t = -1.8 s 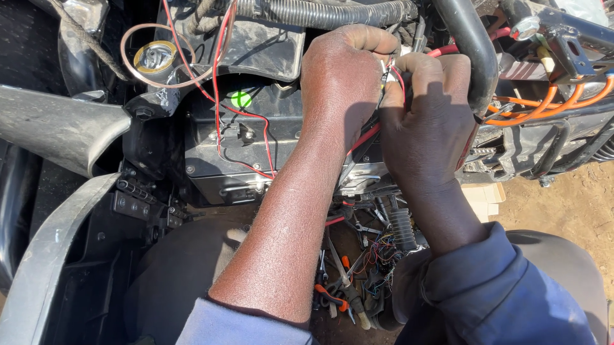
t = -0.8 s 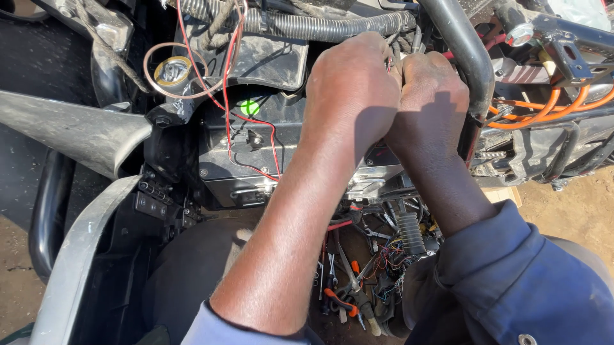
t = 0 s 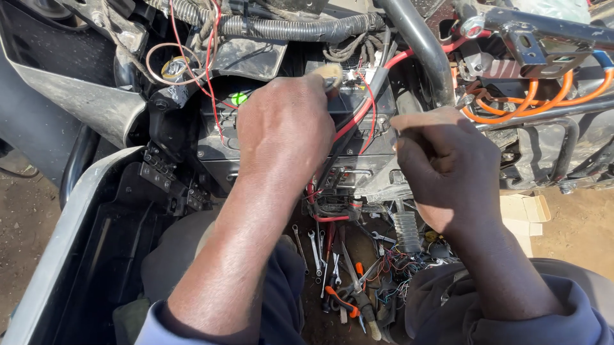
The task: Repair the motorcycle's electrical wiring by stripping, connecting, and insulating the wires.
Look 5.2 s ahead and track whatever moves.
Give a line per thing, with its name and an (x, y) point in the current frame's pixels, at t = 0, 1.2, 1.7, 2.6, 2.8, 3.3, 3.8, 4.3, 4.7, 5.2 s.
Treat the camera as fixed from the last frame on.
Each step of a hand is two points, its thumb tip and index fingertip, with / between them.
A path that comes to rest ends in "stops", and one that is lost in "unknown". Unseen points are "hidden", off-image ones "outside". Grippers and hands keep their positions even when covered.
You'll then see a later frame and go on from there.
black electrical tape roll: (332, 82) (411, 133) (391, 126) (388, 130) (387, 134) (389, 139) (377, 138) (376, 139) (378, 148) (378, 145)
left hand: (311, 111)/(319, 112) (399, 164)/(409, 116) (376, 154)/(403, 101) (385, 147)/(398, 121) (384, 150)/(397, 125) (381, 153)/(395, 142) (371, 153)/(363, 162) (365, 152)/(372, 156) (367, 161)/(370, 165) (370, 154)/(384, 138)
right hand: (407, 143)/(399, 130) (410, 134)/(397, 135) (407, 137)/(408, 97) (416, 136)/(413, 123) (413, 134)/(415, 137) (416, 140)/(402, 136) (406, 150)/(414, 160) (405, 148)/(405, 158) (401, 149)/(407, 159) (397, 142)/(395, 147)

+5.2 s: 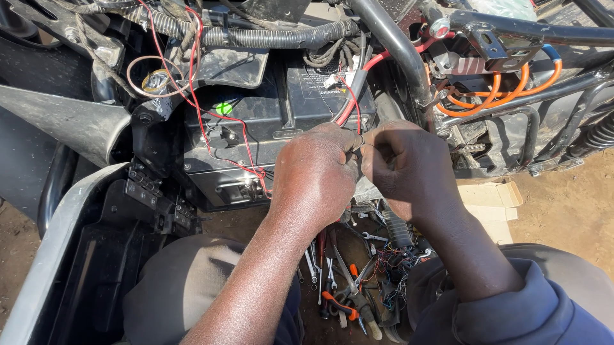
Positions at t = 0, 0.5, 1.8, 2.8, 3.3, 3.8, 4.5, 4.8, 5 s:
black electrical tape roll: (355, 149) (354, 148) (359, 147) (364, 154) (359, 158) (368, 180) (368, 178) (353, 171) (357, 160)
short strip of black tape: hidden hidden hidden (397, 140) (379, 154) (381, 174) (381, 173) (364, 157) (367, 145)
left hand: (348, 159)/(360, 142) (348, 155)/(363, 142) (354, 151)/(365, 138) (382, 146)/(333, 165) (353, 168)/(339, 160) (363, 197)/(377, 183) (373, 197)/(362, 186) (361, 174)/(366, 167) (376, 163)/(368, 165)
right hand: (373, 145)/(372, 150) (381, 146)/(373, 152) (379, 140)/(375, 151) (416, 127)/(415, 136) (396, 144)/(393, 147) (392, 165)/(396, 178) (394, 163)/(394, 173) (415, 147)/(409, 156) (381, 223)/(399, 230)

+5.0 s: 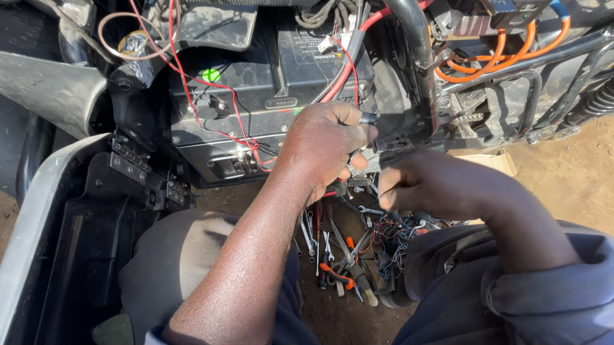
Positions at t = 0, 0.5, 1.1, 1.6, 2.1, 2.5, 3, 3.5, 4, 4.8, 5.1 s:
black electrical tape roll: (357, 134) hidden hidden (380, 107) (366, 125) (339, 112) (269, 57) hidden hidden (266, 38) (266, 38)
knife with taped handle: (353, 268) (353, 268) (351, 225) (487, 216) hidden (403, 160) (373, 227) (346, 268) stops
short strip of black tape: (367, 118) hidden hidden (380, 79) (376, 85) (350, 73) (279, 42) (281, 27) (306, 45) (354, 78) (348, 90)
left hand: (377, 137)/(368, 140) (339, 221)/(348, 215) (347, 199)/(346, 191) (396, 106)/(383, 111) (387, 101)/(387, 104) (364, 87)/(357, 90) (283, 57)/(281, 63) (285, 39)/(279, 53) (291, 52)/(291, 52) (343, 95)/(323, 99) (340, 106)/(332, 104)
right hand: (380, 199)/(399, 206) (358, 235)/(364, 234) (354, 236)/(356, 235) (485, 225)/(469, 225) (396, 157)/(381, 139) (381, 186)/(363, 178) (386, 237)/(386, 239) (352, 247)/(343, 249) (364, 153)/(376, 165) (366, 75)/(366, 82) (348, 105)/(337, 86)

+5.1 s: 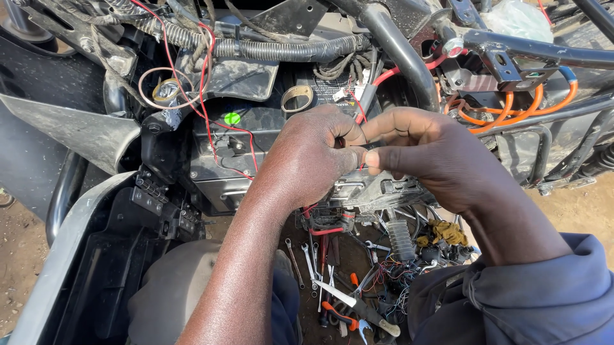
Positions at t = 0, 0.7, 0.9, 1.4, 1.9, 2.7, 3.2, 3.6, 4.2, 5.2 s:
short strip of black tape: (367, 146) (386, 105) (385, 100) (374, 87) (382, 84) (377, 91) (367, 91) (372, 90) (380, 88) hidden
thin red wire with white connector: (358, 103) (358, 103) (358, 103) (355, 104) (353, 104) (354, 102) (358, 99) (360, 97) (364, 95) (377, 106)
left hand: (359, 158)/(352, 157) (339, 96)/(344, 79) (338, 103)/(343, 83) (332, 104)/(344, 99) (335, 101)/(346, 96) (338, 101)/(346, 98) (345, 97)/(352, 97) (353, 99)/(362, 95) (352, 98)/(365, 92) (368, 79)/(364, 94)
right hand: (367, 161)/(357, 141) (391, 111)/(389, 114) (390, 107)/(388, 109) (378, 92)/(373, 91) (385, 92)/(373, 91) (383, 95)/(375, 108) (375, 92)/(371, 109) (374, 93)/(369, 95) (388, 72)/(384, 86) (382, 89)/(388, 99)

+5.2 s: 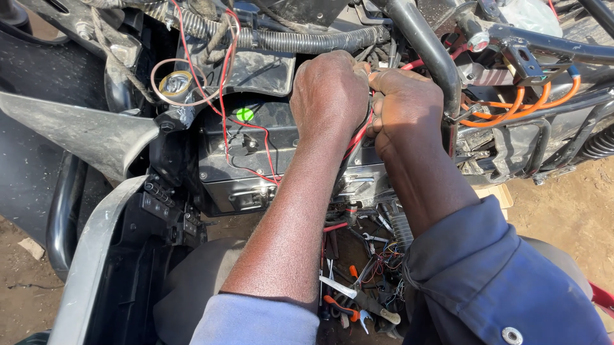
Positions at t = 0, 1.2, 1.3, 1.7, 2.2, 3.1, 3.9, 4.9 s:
thin red wire with white connector: (371, 94) (364, 92) (364, 93) (367, 86) (367, 84) (362, 87) (356, 89) (357, 98)
left hand: (360, 67)/(355, 82) (363, 105)/(372, 75) (363, 103)/(370, 79) (370, 99)/(362, 85) (376, 94)/(361, 79) (347, 78)/(350, 82) (344, 76)/(346, 81) (343, 100)/(356, 91)
right hand: (373, 78)/(380, 88) (367, 82)/(383, 99) (363, 85)/(385, 99) (369, 78)/(381, 90) (373, 72)/(386, 89) (362, 92)/(372, 107) (359, 83)/(367, 105) (363, 82)/(374, 110)

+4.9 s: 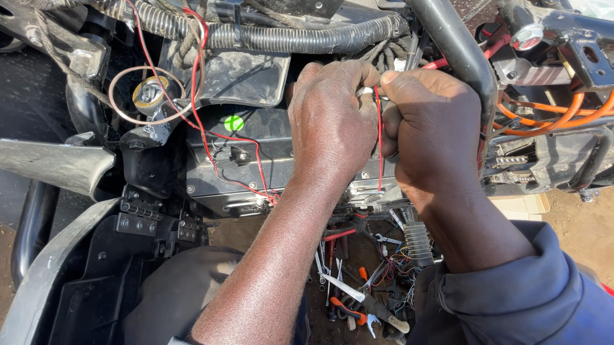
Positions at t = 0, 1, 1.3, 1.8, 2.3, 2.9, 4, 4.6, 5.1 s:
left hand: (361, 98)/(377, 88) (363, 96)/(370, 81) (367, 97)/(379, 82) (362, 91)/(376, 79) (364, 87)/(371, 81) (353, 87)/(377, 77) (373, 79)/(373, 82) (357, 82)/(363, 82) (359, 85)/(362, 83)
right hand: (385, 79)/(397, 114) (390, 90)/(413, 114) (386, 78)/(396, 104) (385, 95)/(401, 116) (385, 79)/(376, 91) (391, 72)/(411, 92) (381, 77)/(404, 112) (381, 101)/(401, 123) (388, 85)/(398, 109)

